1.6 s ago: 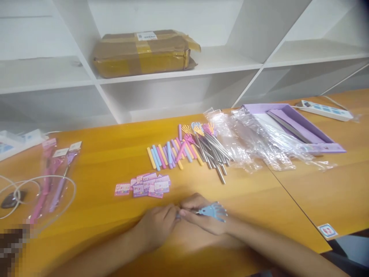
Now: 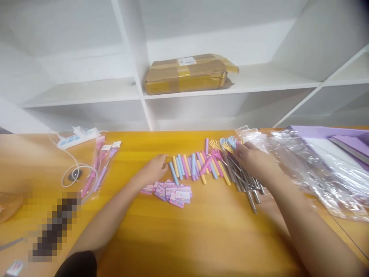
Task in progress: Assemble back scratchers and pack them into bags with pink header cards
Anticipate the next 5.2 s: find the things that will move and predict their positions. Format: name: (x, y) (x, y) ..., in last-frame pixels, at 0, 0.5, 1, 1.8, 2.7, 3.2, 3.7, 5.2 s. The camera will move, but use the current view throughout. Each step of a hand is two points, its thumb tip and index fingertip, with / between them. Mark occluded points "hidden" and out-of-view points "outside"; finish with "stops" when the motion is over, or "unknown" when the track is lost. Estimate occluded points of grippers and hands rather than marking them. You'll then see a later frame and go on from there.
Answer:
purple-claw metal back scratcher: (108, 162) (122, 168) (142, 176) (188, 228) (191, 228) (191, 227) (188, 227) (248, 220)
purple handle grip: (101, 178) (108, 188) (120, 204) (175, 265) (175, 263) (176, 261) (167, 255) (208, 229)
clear plastic bag: (105, 168) (105, 167) (134, 188) (182, 241) (185, 240) (185, 238) (181, 235) (273, 220)
pink and purple header card: (116, 145) (116, 146) (167, 152) (200, 199) (207, 203) (208, 201) (210, 201) hidden
left hand: (166, 164)/(168, 160) (116, 158)/(112, 158) (161, 176)/(167, 169) (202, 215)/(201, 219) (205, 212)/(205, 223) (204, 211)/(204, 222) (203, 211)/(202, 222) (200, 243)/(207, 248)
right hand: (235, 153)/(238, 155) (235, 153)/(238, 154) (211, 176)/(210, 173) (207, 205)/(204, 199) (216, 200)/(218, 200) (219, 190)/(216, 195) (214, 198)/(213, 202) (324, 203)/(321, 219)

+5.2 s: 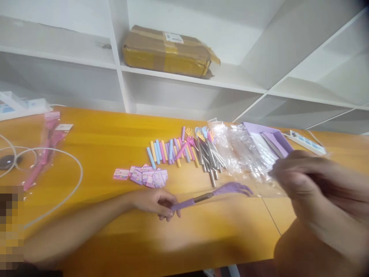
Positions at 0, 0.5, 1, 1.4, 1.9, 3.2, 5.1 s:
purple-claw metal back scratcher: (214, 192) (205, 194) (201, 196) (190, 172) (202, 201) (275, 163) (226, 146)
purple handle grip: (182, 205) (176, 201) (175, 204) (174, 190) (174, 200) (137, 148) (143, 153)
clear plastic bag: (236, 189) (258, 194) (254, 167) (252, 155) hidden hidden hidden
left hand: (176, 218)/(181, 221) (177, 220)/(181, 214) (180, 211)/(170, 214) (176, 189)/(174, 200) (175, 196)/(168, 199) (134, 155)/(133, 140) (72, 130)/(67, 127)
right hand: (276, 171)/(273, 182) (308, 180)/(297, 191) unknown

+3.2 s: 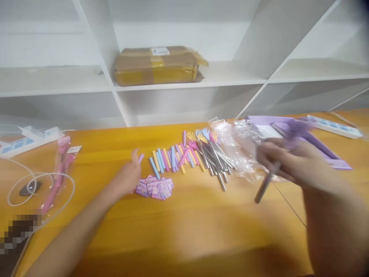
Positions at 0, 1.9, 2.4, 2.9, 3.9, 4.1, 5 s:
purple-claw metal back scratcher: (278, 164) (224, 150) stops
purple handle grip: (141, 159) (147, 162) stops
pink-claw metal back scratcher: (61, 160) (61, 160) hidden hidden (185, 219) (184, 221) (183, 218)
clear plastic bag: hidden (79, 167) hidden hidden (177, 239) stops
pink header card: (64, 141) (64, 141) hidden hidden (188, 187) stops
left hand: (137, 167)/(136, 153) (80, 151)/(76, 149) unknown

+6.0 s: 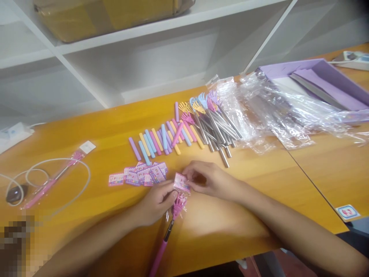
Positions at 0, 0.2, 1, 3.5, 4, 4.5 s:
pink-claw metal back scratcher: (174, 219) (174, 218) (172, 215) (221, 228) (202, 191) (217, 205)
pink handle grip: (158, 259) (159, 258) (155, 255) (182, 221) (179, 206) (186, 204)
clear plastic bag: (168, 232) (169, 231) (166, 227) hidden (274, 102) (272, 115)
pink header card: (182, 183) (182, 183) (184, 182) (159, 184) stops
left hand: (179, 191)/(182, 200) (179, 192)/(181, 201) (177, 189)/(181, 194) (182, 232)/(187, 237) (186, 215)/(189, 216) (181, 205)/(179, 207)
right hand: (188, 182)/(185, 179) (190, 181)/(187, 183) (198, 168)/(193, 176) unknown

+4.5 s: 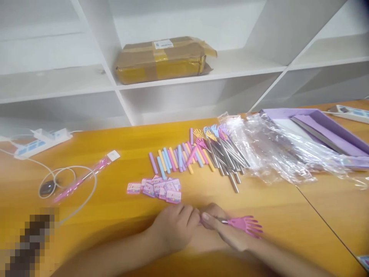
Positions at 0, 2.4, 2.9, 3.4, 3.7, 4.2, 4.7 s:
pink-claw metal back scratcher: (231, 222) hidden hidden outside (226, 139) (230, 149) (231, 152)
pink handle grip: (200, 219) outside (148, 276) (150, 156) (152, 155) (154, 155) (146, 156)
left hand: (196, 219)/(193, 222) outside outside (146, 160)/(146, 163) (149, 163)/(147, 163) (152, 162)/(149, 165) (148, 163)/(143, 171)
right hand: (197, 211)/(211, 223) outside unknown

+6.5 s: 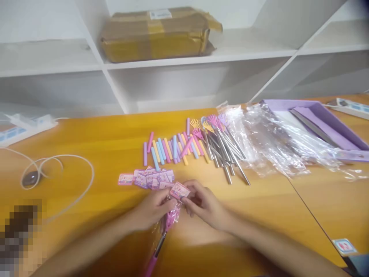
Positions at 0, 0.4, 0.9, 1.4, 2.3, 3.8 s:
pink back scratcher with handle: (163, 237) (169, 236) (171, 239) (172, 239) (172, 238) (181, 217)
clear plastic bag: (163, 232) (168, 233) (170, 236) (171, 236) (172, 234) (177, 221)
left hand: (179, 202)/(181, 207) (179, 202)/(180, 212) (180, 205)/(177, 217) (180, 207)/(177, 220) (181, 208)/(178, 220) (184, 215)/(183, 213)
right hand: (181, 199)/(179, 192) (185, 197)/(182, 193) (185, 196)/(183, 199) (195, 189)/(194, 191) (196, 185)/(193, 192) (201, 171)/(200, 178)

